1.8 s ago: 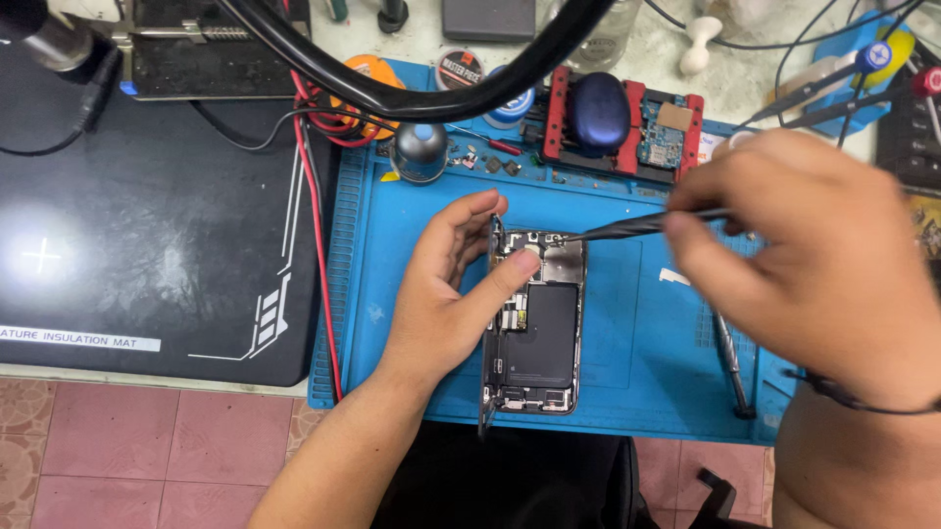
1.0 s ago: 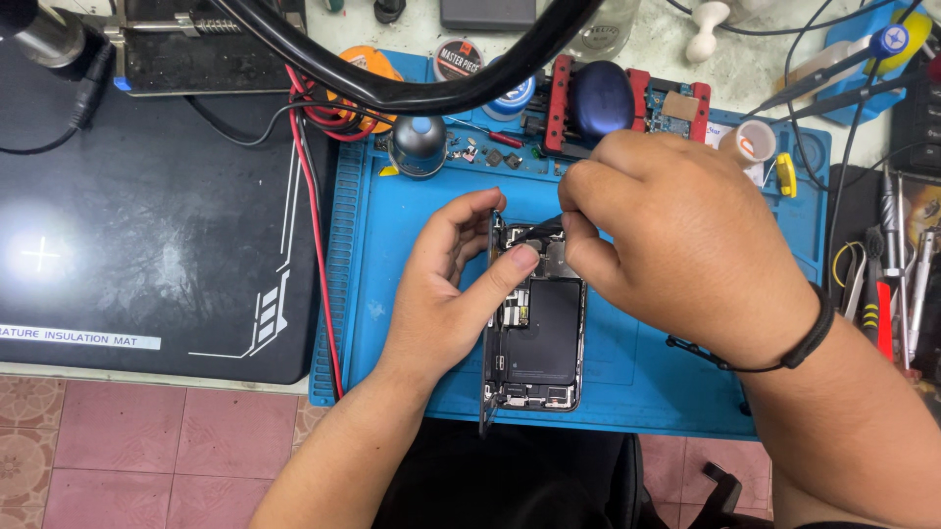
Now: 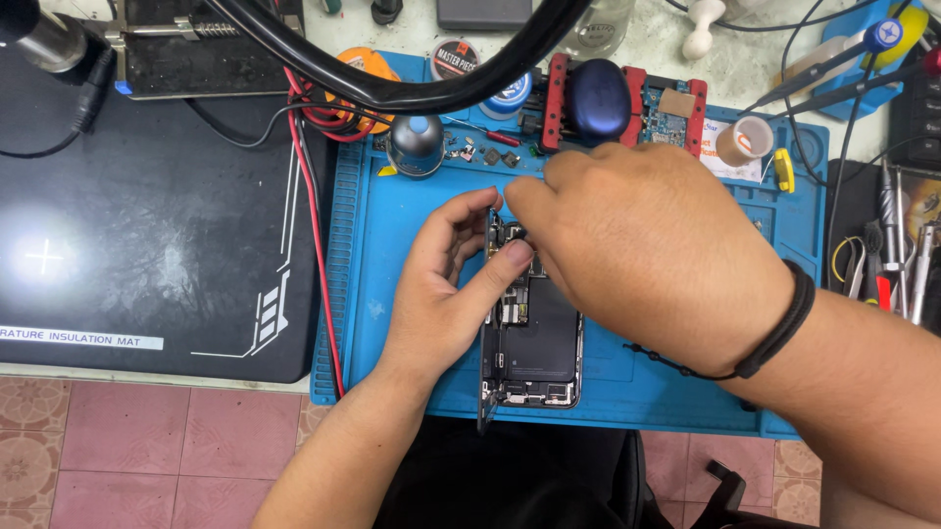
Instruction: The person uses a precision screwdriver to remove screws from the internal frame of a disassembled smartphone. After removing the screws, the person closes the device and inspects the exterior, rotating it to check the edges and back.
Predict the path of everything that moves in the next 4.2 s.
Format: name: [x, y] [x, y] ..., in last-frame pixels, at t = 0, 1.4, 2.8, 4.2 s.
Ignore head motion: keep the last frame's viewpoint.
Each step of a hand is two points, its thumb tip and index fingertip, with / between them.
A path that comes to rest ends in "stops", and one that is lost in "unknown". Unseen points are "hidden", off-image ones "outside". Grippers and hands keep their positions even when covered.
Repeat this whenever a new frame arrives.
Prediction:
left hand: [523, 256]/[498, 196] [515, 250]/[492, 194] [508, 251]/[492, 195] [486, 256]/[480, 230]
right hand: [536, 240]/[549, 217] [556, 232]/[561, 210] [547, 245]/[537, 208] [744, 264]/[769, 248]

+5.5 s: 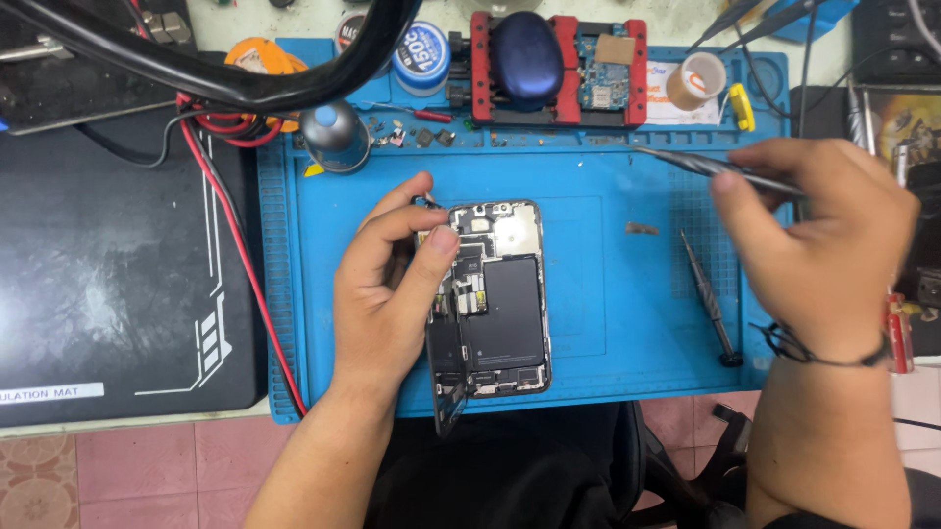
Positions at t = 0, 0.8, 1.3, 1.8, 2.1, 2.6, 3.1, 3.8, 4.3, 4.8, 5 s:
opened smartphone: [491, 303] [486, 300] [481, 304] [480, 319] [482, 317] [493, 310] [490, 302] [484, 301] [496, 296] [499, 298] [505, 297]
precision screwdriver with green cap: [716, 169] [604, 333] [596, 322] stops
small metal bracket plate: [640, 228] [640, 228] [636, 227] [629, 256] [631, 257] [598, 318] hidden hidden hidden hidden [639, 303]
left hand: [448, 242]/[442, 217] [441, 240]/[423, 189] [425, 241]/[408, 190] [418, 289]/[403, 239] [426, 291]/[409, 247] [450, 265]/[431, 216] [449, 249]/[435, 201] [434, 245]/[420, 196] [462, 229]/[451, 183] [470, 231]/[459, 184] [476, 233]/[465, 186]
right hand: [725, 179]/[746, 166] [613, 359]/[628, 338] [659, 242]/[664, 224] [643, 272]/[651, 253] [644, 273]/[651, 255] [601, 332]/[603, 313] [532, 343]/[540, 334] [514, 325]/[523, 317] [507, 297]/[514, 282] [584, 325]/[580, 312] [656, 292]/[657, 280]

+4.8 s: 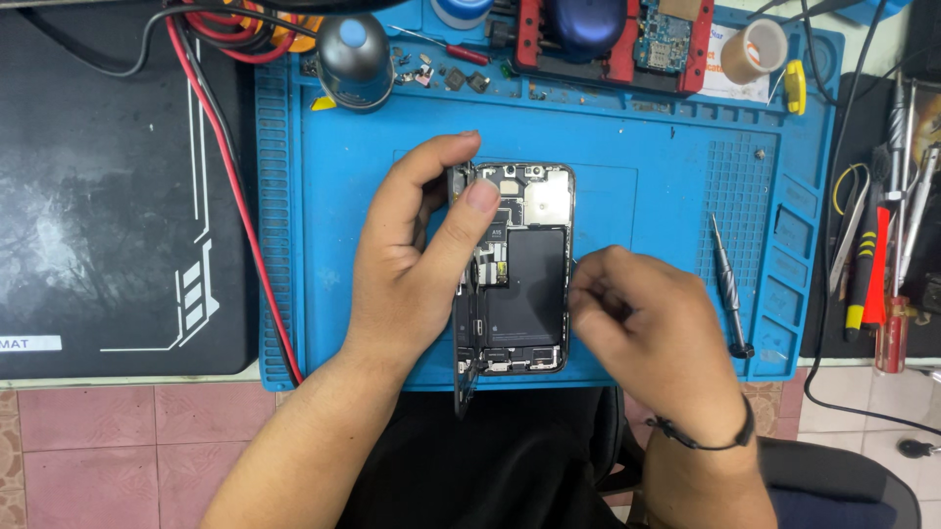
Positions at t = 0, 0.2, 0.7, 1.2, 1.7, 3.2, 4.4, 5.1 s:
small metal bracket plate: hidden [644, 287] [651, 279] [661, 268] stops
left hand: [488, 197]/[478, 144] [495, 199]/[484, 146] [500, 205]/[486, 149] [503, 202]/[491, 146] [504, 196]/[493, 142] [515, 194]/[503, 144] [489, 188]/[479, 139] [502, 188]/[491, 133]
right hand: [586, 305]/[584, 291] [661, 277]/[664, 265] [615, 273]/[626, 247] [489, 289]/[511, 207] [514, 260]/[505, 206] [538, 305]/[515, 271] [532, 318]/[506, 272] [541, 312]/[504, 273]

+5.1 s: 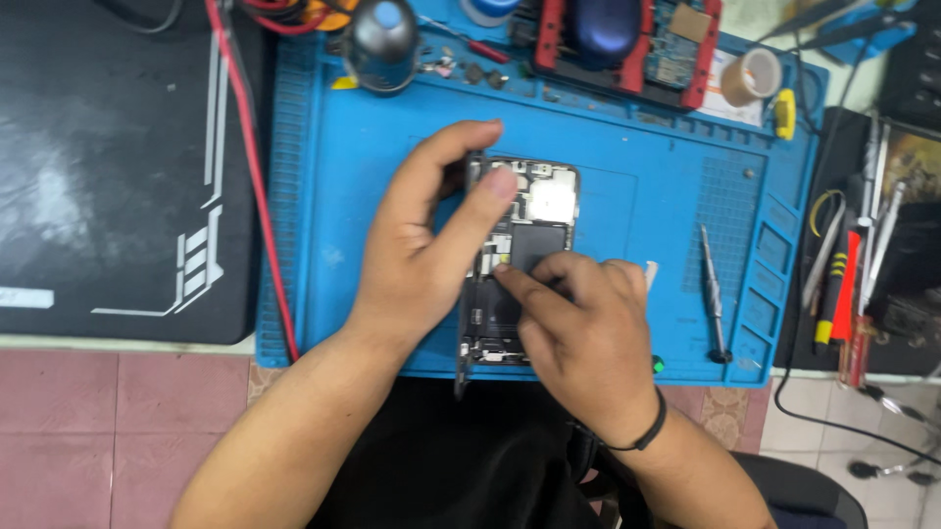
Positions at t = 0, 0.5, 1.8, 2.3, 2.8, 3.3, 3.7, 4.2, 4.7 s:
opened smartphone: [519, 259] [509, 264] [521, 268] [519, 270] [516, 265] [510, 264] [500, 264] [503, 266] [511, 267]
precision screwdriver with green cap: [656, 363] [656, 363] hidden hidden hidden [600, 309] [673, 244] [687, 178] [693, 212]
small metal bracket plate: [650, 273] [643, 278] [507, 259] stops
left hand: [507, 185]/[499, 131] [485, 188]/[479, 134] [513, 180]/[505, 131] [509, 178]/[501, 131] [501, 173]/[496, 123] [486, 177]/[492, 143] [471, 184]/[472, 155] [482, 187]/[481, 162] [506, 201]/[503, 170]
right hand: [531, 311]/[499, 270] [647, 298]/[661, 258] [512, 244]/[528, 231] [511, 242]/[525, 231] [511, 239]/[531, 230] [601, 349]/[628, 325] [668, 259]/[686, 246] [694, 203]/[712, 191] [709, 240]/[713, 226]

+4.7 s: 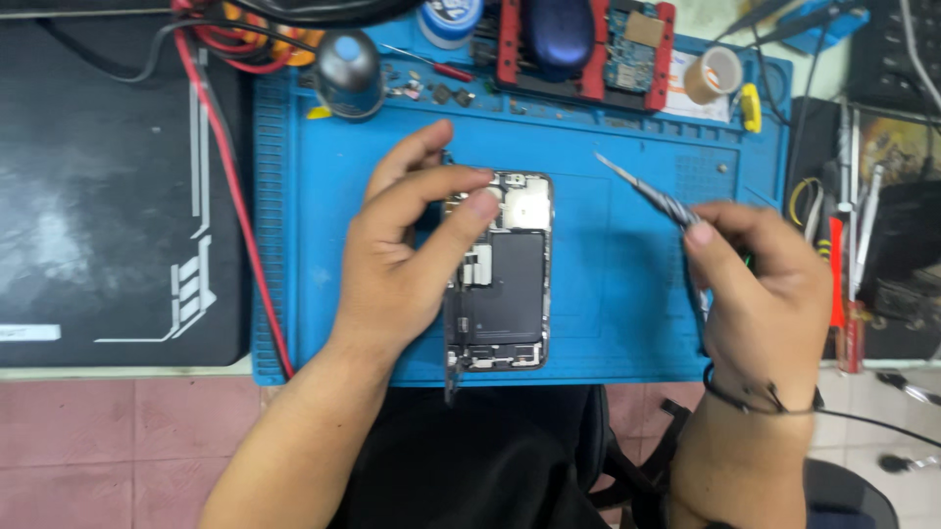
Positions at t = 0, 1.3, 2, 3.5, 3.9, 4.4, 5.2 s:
precision screwdriver with green cap: [670, 207] [561, 241] [562, 241] [540, 239] [538, 238] [505, 229] [641, 190]
left hand: [489, 210]/[484, 180] [494, 226]/[494, 195] [494, 229]/[492, 194] [499, 203]/[467, 130] [500, 204]/[469, 131] [491, 200]/[462, 133] [488, 192]/[464, 130]
right hand: [694, 234]/[698, 220] [596, 252]/[577, 250] [596, 253]/[579, 252] [574, 244]/[583, 235] [569, 240]/[581, 233] [522, 235]/[550, 207] [535, 233]/[531, 208]

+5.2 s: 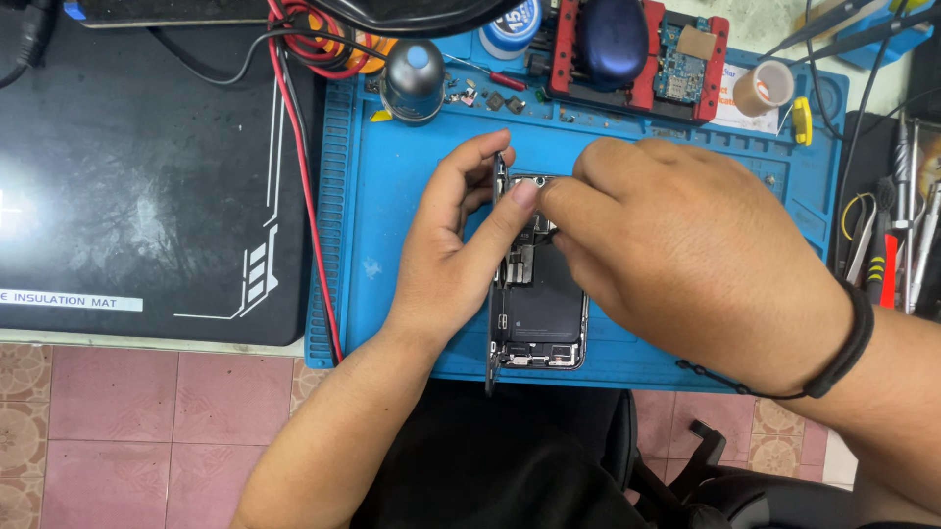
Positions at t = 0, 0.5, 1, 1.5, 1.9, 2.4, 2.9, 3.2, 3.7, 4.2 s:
precision screwdriver with green cap: [683, 199] [770, 179] [698, 186] [705, 215] [645, 229] [622, 236] [614, 238] stops
left hand: [529, 196]/[508, 137] [514, 207]/[502, 155] [502, 206]/[494, 169] [517, 215]/[510, 183] [534, 221]/[533, 186] [532, 228]/[536, 195] [528, 234]/[529, 201] [529, 235]/[531, 206] stops
right hand: [575, 237]/[573, 212] [788, 188]/[820, 184] [723, 198]/[735, 196] [741, 219]/[743, 222] [705, 221]/[684, 234] [669, 226]/[656, 235] [669, 227]/[652, 237] [660, 228]/[643, 239] stops

